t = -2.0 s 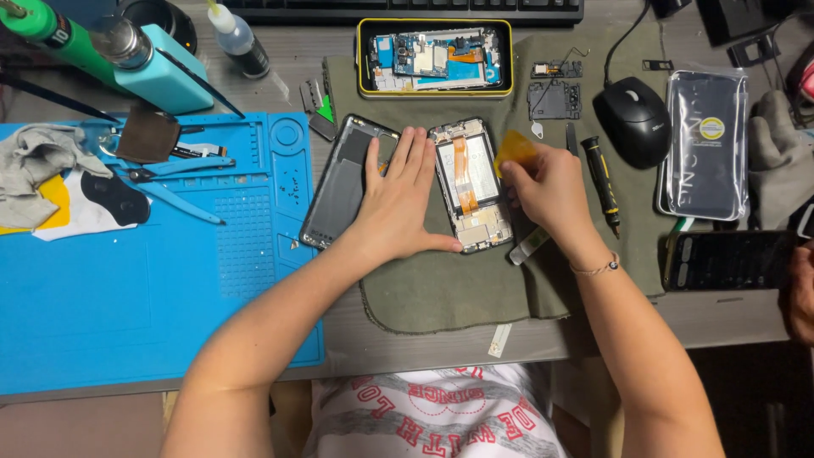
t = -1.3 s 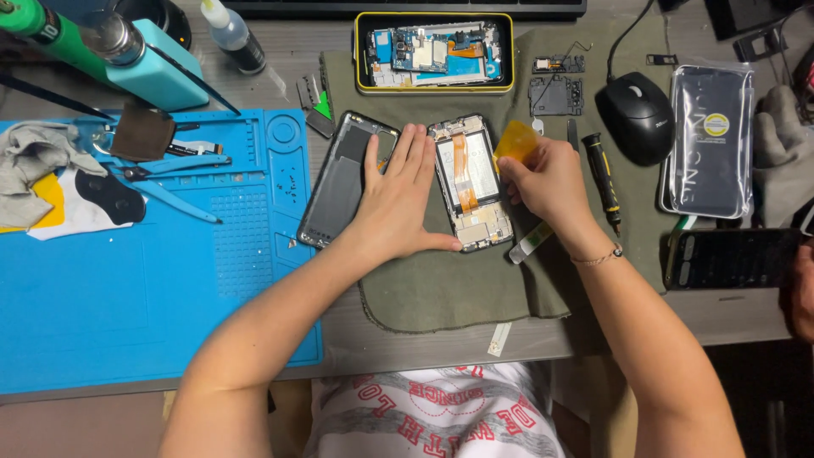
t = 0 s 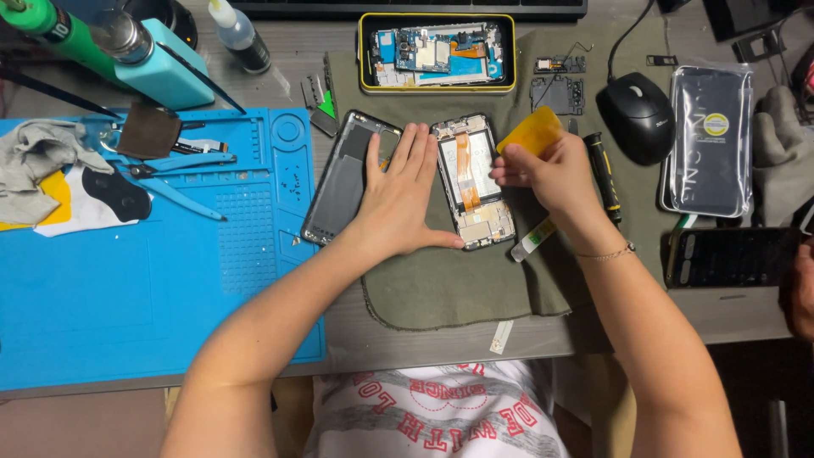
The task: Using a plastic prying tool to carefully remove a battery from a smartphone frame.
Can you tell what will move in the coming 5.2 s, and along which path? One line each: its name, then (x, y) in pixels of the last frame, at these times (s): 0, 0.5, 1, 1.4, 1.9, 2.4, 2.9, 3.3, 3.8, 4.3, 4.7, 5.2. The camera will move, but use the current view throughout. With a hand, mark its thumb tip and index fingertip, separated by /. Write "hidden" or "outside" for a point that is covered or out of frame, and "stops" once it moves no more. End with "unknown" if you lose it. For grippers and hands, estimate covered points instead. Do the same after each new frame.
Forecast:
yellow plastic prying card: (530, 134) (540, 137) (522, 141) (518, 140) (520, 144) (517, 148) (519, 145) (514, 151) (519, 141) (517, 139) (515, 139) (526, 139)
left hand: (465, 249)/(433, 140) (454, 260)/(428, 138) (476, 260)/(438, 136) stops
right hand: (502, 149)/(503, 143) (515, 151)/(520, 138) (506, 159)/(511, 154) (502, 161)/(509, 155) (501, 162)/(509, 151) (505, 159)/(514, 145) (504, 161)/(510, 151) (504, 161)/(508, 152) (498, 161)/(503, 160) (497, 162)/(509, 155) stops

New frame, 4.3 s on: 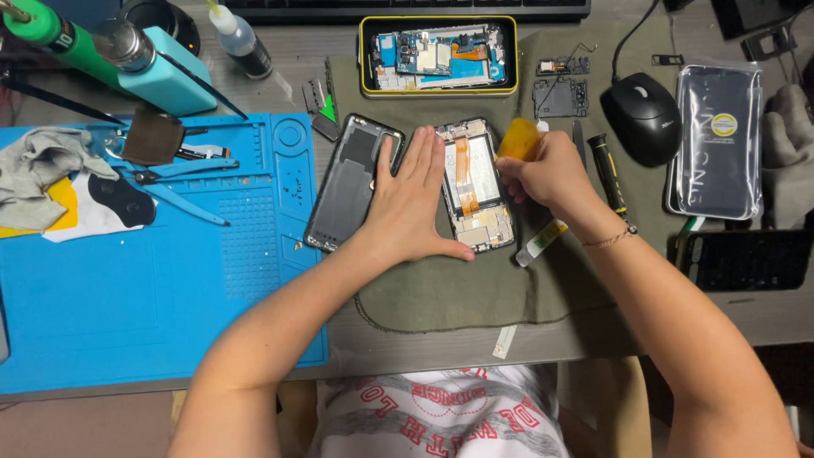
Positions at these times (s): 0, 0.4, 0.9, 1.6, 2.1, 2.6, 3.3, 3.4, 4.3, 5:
smartphone frame with battery and orange flex cable: (474, 186) (475, 186) (475, 186) (479, 194) (480, 199) (453, 161) (437, 160) (437, 162) (438, 164) (440, 168)
yellow plastic prying card: (519, 141) (517, 141) (529, 140) (536, 160) (544, 168) (532, 143) (517, 162) (517, 164) (506, 173) (512, 170)
left hand: (479, 264)/(441, 142) (478, 266)/(441, 142) (478, 264)/(440, 142) (464, 115)/(451, 107) (448, 151)/(483, 155) (404, 117)/(473, 114) (386, 137)/(448, 112) (387, 139)/(448, 113) (390, 143)/(449, 118) (393, 142)/(454, 122)
right hand: (499, 164)/(512, 156) (499, 163)/(513, 154) (507, 156)/(509, 156) (513, 171)/(520, 161) (514, 173)/(519, 166) (506, 150)/(506, 138) (494, 169)/(502, 158) (495, 169)/(504, 158) (493, 171)/(495, 167) (493, 171)/(496, 167)

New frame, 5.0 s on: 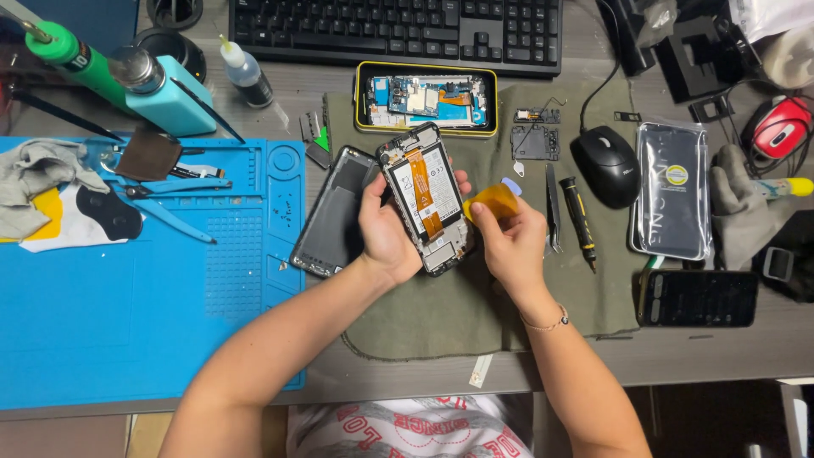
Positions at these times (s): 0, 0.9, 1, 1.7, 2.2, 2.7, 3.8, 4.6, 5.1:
left hand: (384, 172)/(440, 157) (389, 171)/(447, 158) (393, 173)/(448, 160) (387, 178)/(435, 158) (385, 180)/(436, 161) (386, 174)/(438, 160) (395, 176)/(450, 165) (402, 175)/(456, 167) (410, 179)/(457, 169)

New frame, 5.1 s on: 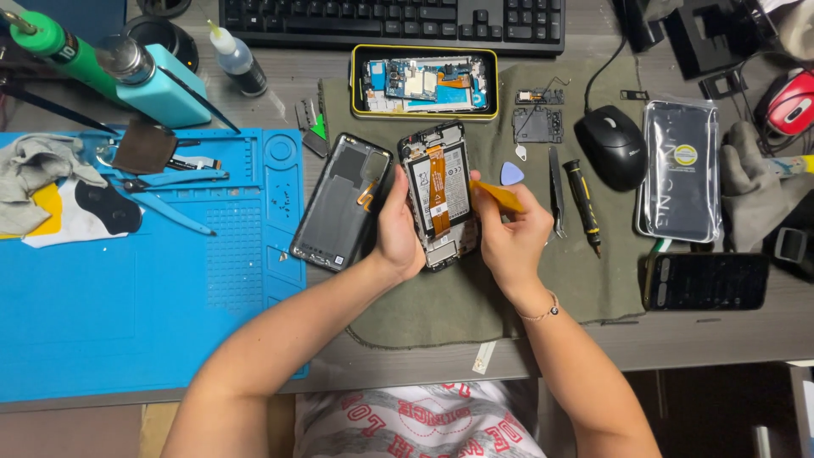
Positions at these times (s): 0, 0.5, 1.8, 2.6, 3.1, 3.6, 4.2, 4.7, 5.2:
left hand: (407, 167)/(456, 156) (404, 172)/(451, 159) (410, 170)/(462, 160) (416, 172)/(456, 157) (407, 171)/(444, 156) (413, 169)/(440, 152) (407, 169)/(438, 155) (391, 167)/(423, 156) (401, 167)/(436, 157)

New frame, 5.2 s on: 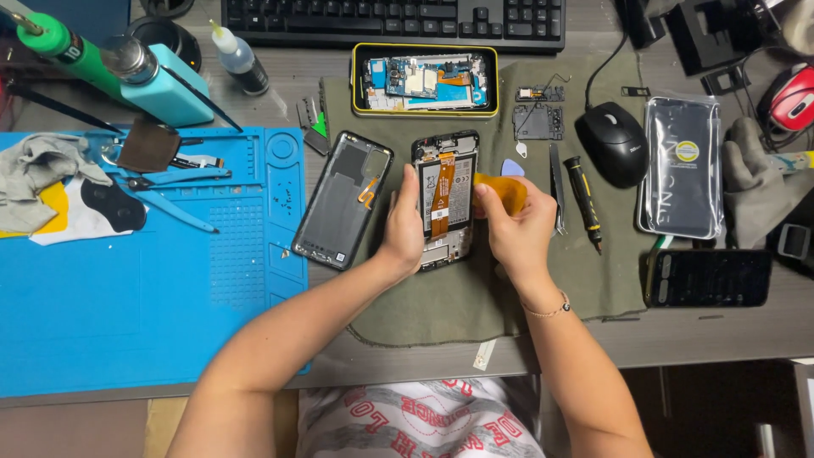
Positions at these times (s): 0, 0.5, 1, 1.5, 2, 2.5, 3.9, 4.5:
smartphone frame with battery and orange flex cable: (444, 198) (442, 198) (445, 206) (445, 205) (444, 202) (448, 210) stops
left hand: (403, 165)/(438, 155) (409, 168)/(444, 158) (419, 163)/(462, 167) (424, 167)/(455, 160) (418, 166)/(458, 166) (418, 167)/(459, 175) (428, 168)/(439, 170) (420, 172)/(429, 174)

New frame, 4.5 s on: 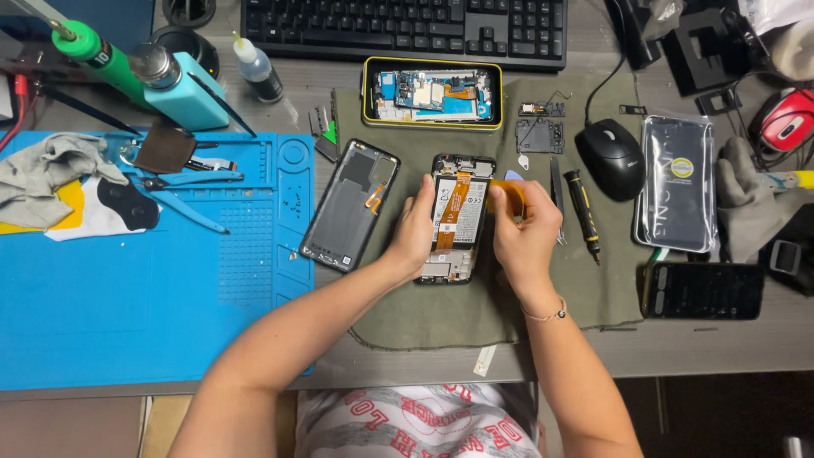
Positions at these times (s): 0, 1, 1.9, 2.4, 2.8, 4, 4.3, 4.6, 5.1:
smartphone frame with battery and orange flex cable: (455, 218) (454, 221) (455, 216) (453, 217) (449, 215) (439, 193) (443, 201) (451, 209) (451, 214)
left hand: (427, 177)/(434, 180) (426, 174)/(435, 176) (424, 176)/(429, 192) (420, 179)/(427, 191) (418, 175)/(424, 191) (397, 162)/(407, 164) (410, 169)/(414, 176) (415, 176)/(416, 181) (414, 183)/(419, 185)
right hand: (496, 186)/(498, 190) (497, 188)/(501, 186) (492, 186)/(492, 194) (487, 192)/(488, 195) (485, 194)/(486, 199) (477, 197)/(479, 207) (484, 195)/(486, 206) stops

